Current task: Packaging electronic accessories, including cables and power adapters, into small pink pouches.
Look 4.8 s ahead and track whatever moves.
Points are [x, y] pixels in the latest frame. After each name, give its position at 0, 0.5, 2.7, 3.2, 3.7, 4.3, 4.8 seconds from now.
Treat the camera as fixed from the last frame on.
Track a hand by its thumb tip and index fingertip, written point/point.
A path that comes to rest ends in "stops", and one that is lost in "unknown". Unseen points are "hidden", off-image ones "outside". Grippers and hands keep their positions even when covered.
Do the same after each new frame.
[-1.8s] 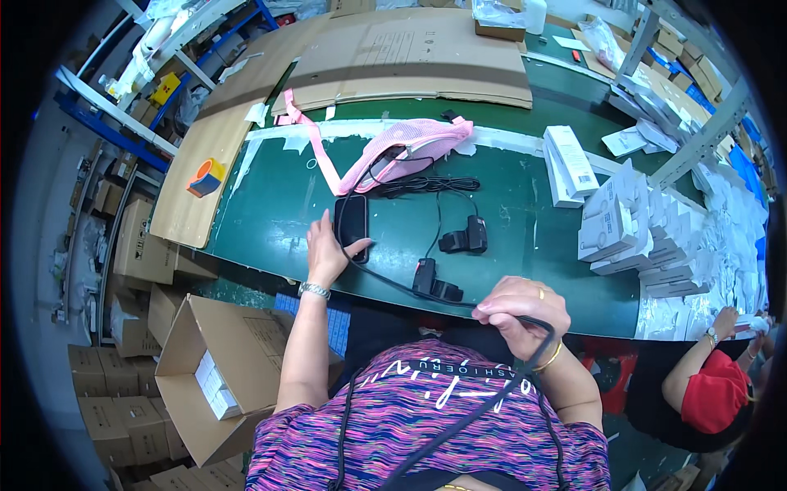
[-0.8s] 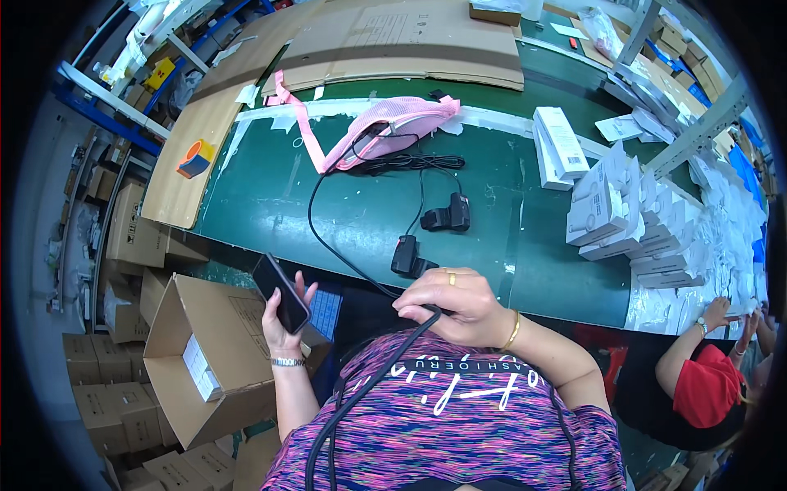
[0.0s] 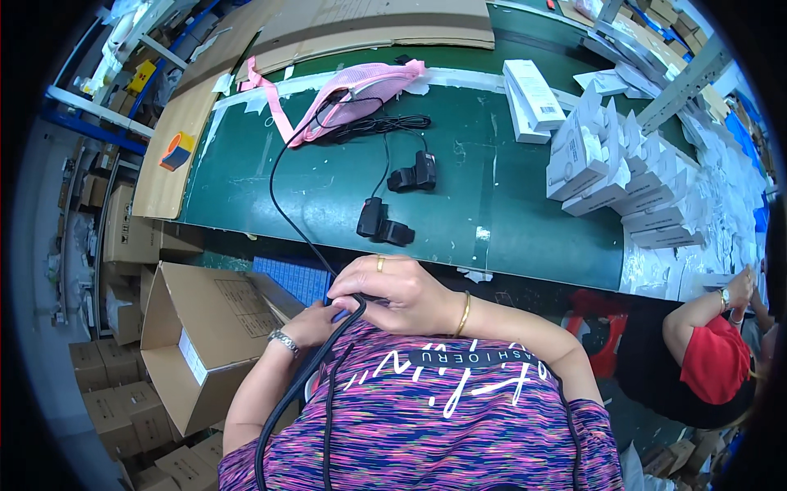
pink mesh pouch: [354, 96] [354, 96] [354, 96] [354, 96] [354, 96] [354, 103] [328, 114]
thick black cable: [327, 266] [318, 269] [290, 221] [293, 204] [284, 250] stops
left hand: [343, 329]/[346, 309] [362, 306]/[361, 293] unknown
right hand: [344, 304]/[339, 296] [337, 304]/[325, 297] [219, 309]/[208, 308] [232, 274]/[216, 270] [398, 87]/[414, 88] [401, 79]/[399, 83] [426, 219]/[416, 200]

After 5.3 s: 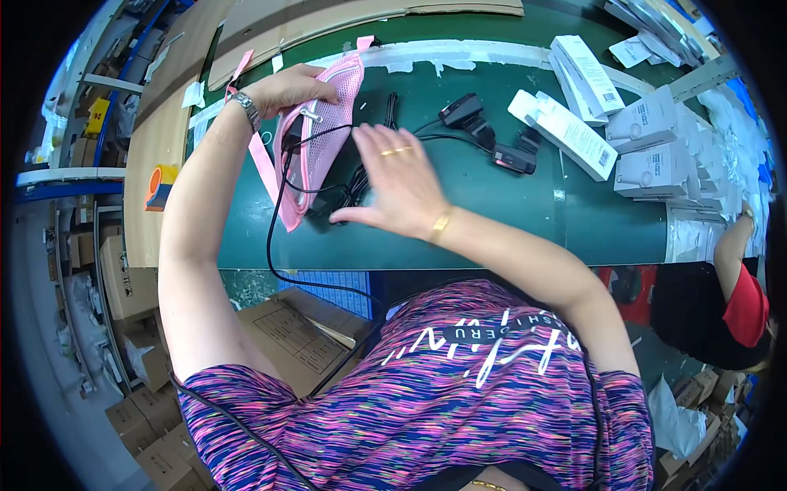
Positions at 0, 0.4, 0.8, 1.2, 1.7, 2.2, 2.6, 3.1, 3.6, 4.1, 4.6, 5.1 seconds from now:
pink mesh pouch: [316, 137] [315, 169] [331, 178] [332, 185] [332, 156] stops
thin black cable bundle: [357, 187] [423, 198] [440, 204] [438, 203] [444, 212] [435, 202] [446, 193] [449, 188] [452, 182] [455, 186] [454, 185] [448, 164]
left hand: [338, 100]/[340, 95] [331, 112]/[325, 113] [345, 121]/[331, 126] [358, 113]/[327, 107] [417, 214]/[436, 193] [424, 213]/[442, 192] [426, 206]/[436, 188] [428, 201]/[431, 187] [420, 196]/[431, 181] [423, 201]/[433, 186] [418, 194]/[429, 188] [419, 187]/[425, 179]
right hand: [351, 197]/[359, 136] [424, 200]/[401, 175] [447, 219]/[453, 182] [449, 218]/[453, 195] [456, 213]/[454, 195] [452, 215]/[457, 207] [451, 220]/[457, 209] [453, 216]/[451, 207] [456, 198]/[440, 197] [448, 204]/[440, 197] [454, 195]/[469, 181] [468, 196]/[478, 182]

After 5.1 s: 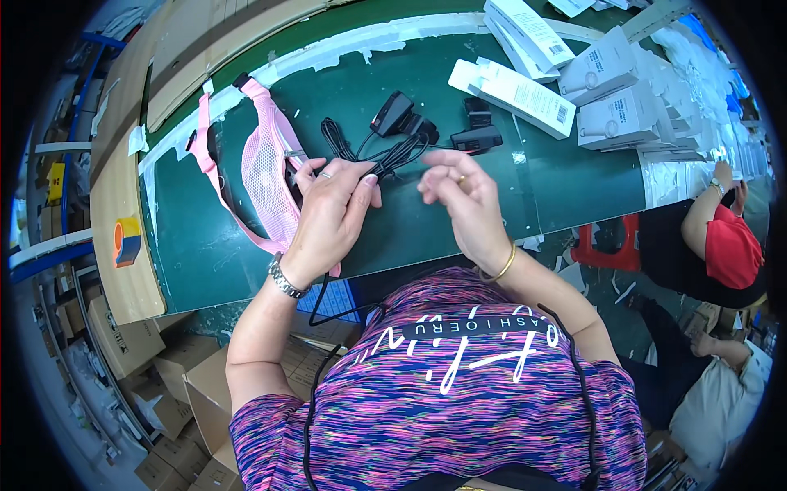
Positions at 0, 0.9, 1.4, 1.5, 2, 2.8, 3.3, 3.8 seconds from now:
black clip-on device with strap: [400, 117] [400, 117] [400, 117] [400, 117] [400, 117] [400, 117] [400, 117] [401, 70]
thin black cable bundle: [393, 156] [392, 163] [391, 158] [397, 166] [353, 147] [456, 189] [411, 225] [377, 221]
left hand: [372, 184]/[377, 174] [384, 187]/[379, 176] [385, 182]/[382, 163] [382, 183]/[382, 160] [360, 167]/[359, 153] [340, 242]/[336, 232] [395, 262]/[395, 249] [362, 307]/[363, 288]
right hand: [425, 182]/[433, 166] [404, 191]/[398, 187] [417, 190]/[416, 186] [420, 188]/[419, 187] [439, 164]/[441, 151] [490, 191]/[481, 174] [439, 209]/[414, 180] [421, 75]/[398, 74]

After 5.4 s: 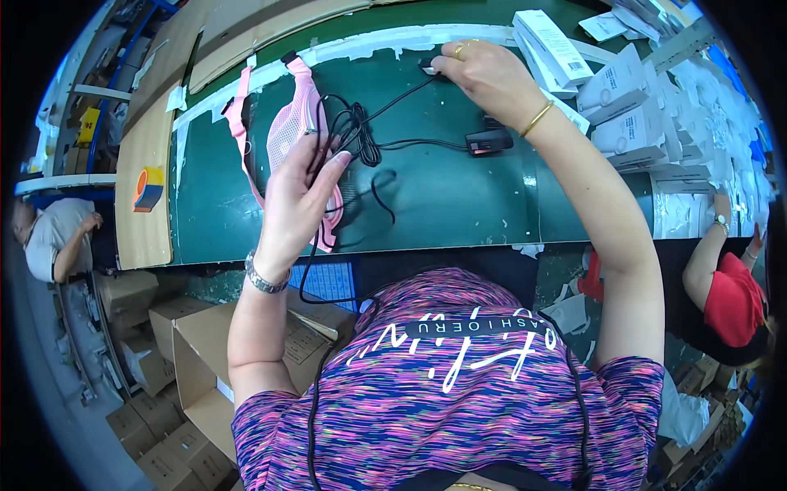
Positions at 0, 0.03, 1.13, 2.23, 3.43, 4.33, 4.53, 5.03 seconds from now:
thin black cable bundle: [338, 137] [333, 135] [358, 149] [260, 165] [441, 115] [421, 202] [413, 194] [445, 184]
left hand: [344, 156]/[342, 152] [339, 155]/[337, 149] [333, 163]/[338, 147] [136, 212]/[148, 187] [382, 134]/[399, 128] [421, 147]/[421, 115] [386, 139]/[399, 106] [447, 209]/[449, 135]
right hand: [456, 75]/[438, 67] [456, 74]/[438, 66] [399, 132]/[411, 126] [524, 119]/[518, 104] [546, 133]/[518, 124] [421, 229]/[423, 208] [413, 220]/[413, 206] [447, 165]/[439, 171]

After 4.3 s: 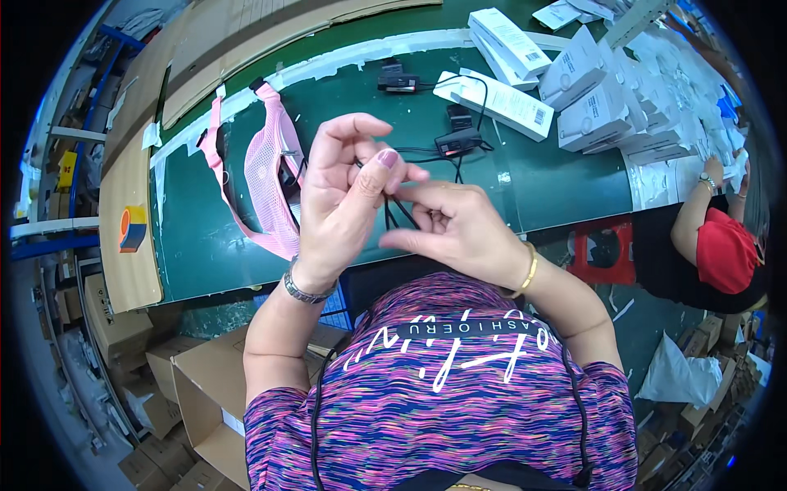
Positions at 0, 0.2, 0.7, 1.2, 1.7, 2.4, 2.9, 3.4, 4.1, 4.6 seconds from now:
thin black cable bundle: [396, 209] [388, 202] [418, 189] [419, 181] [420, 183] [434, 181] [430, 182] [408, 162] [405, 177] [402, 183]
left hand: [389, 156]/[386, 126] [355, 153]/[365, 121] [422, 213]/[415, 142] [408, 199]/[406, 187] [413, 199]/[411, 188] [400, 188]/[410, 173] [399, 189]/[405, 162] [388, 163]/[390, 151] [402, 170]/[405, 171] [400, 189]/[400, 183]
right hand: [401, 235]/[400, 215] [391, 228]/[390, 214] [417, 170]/[410, 177] [430, 184]/[425, 164] [429, 185]/[428, 174] [491, 140]/[501, 116] [452, 157]/[455, 138] [430, 193]/[443, 161] [433, 203]/[414, 192] [422, 195]/[406, 184]

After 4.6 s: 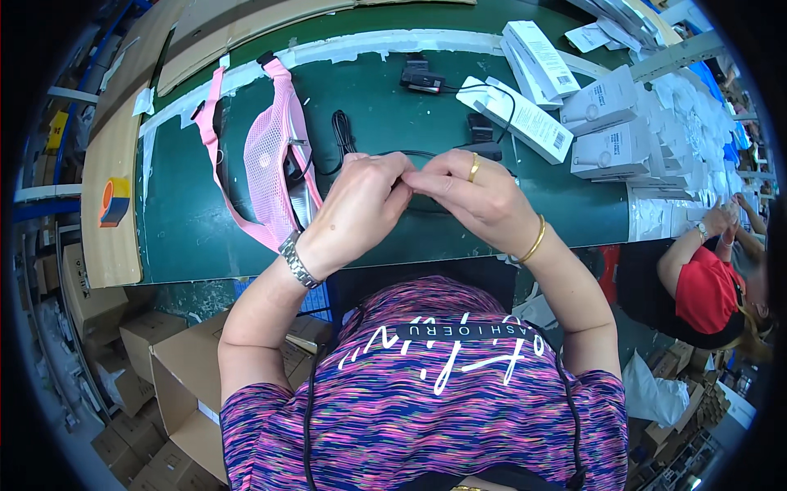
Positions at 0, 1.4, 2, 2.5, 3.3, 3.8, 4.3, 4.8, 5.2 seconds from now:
thin black cable bundle: [411, 179] hidden [393, 184] [407, 166] [405, 154] [389, 214] [393, 216] [398, 219] [401, 221]
left hand: [406, 184]/[407, 178] [424, 193]/[415, 184] [384, 216]/[388, 207] [405, 177]/[400, 168] [403, 189]/[406, 179] [383, 202]/[388, 197] [390, 204]/[392, 197] [402, 216]/[412, 204] [314, 167]/[312, 146]
right hand: [430, 193]/[418, 182] [426, 189]/[435, 184] [422, 213]/[418, 202] [417, 185]/[421, 183] [405, 174]/[414, 184] [410, 211]/[413, 198] [408, 205]/[408, 191] [410, 217]/[407, 220] [412, 230]/[427, 223]

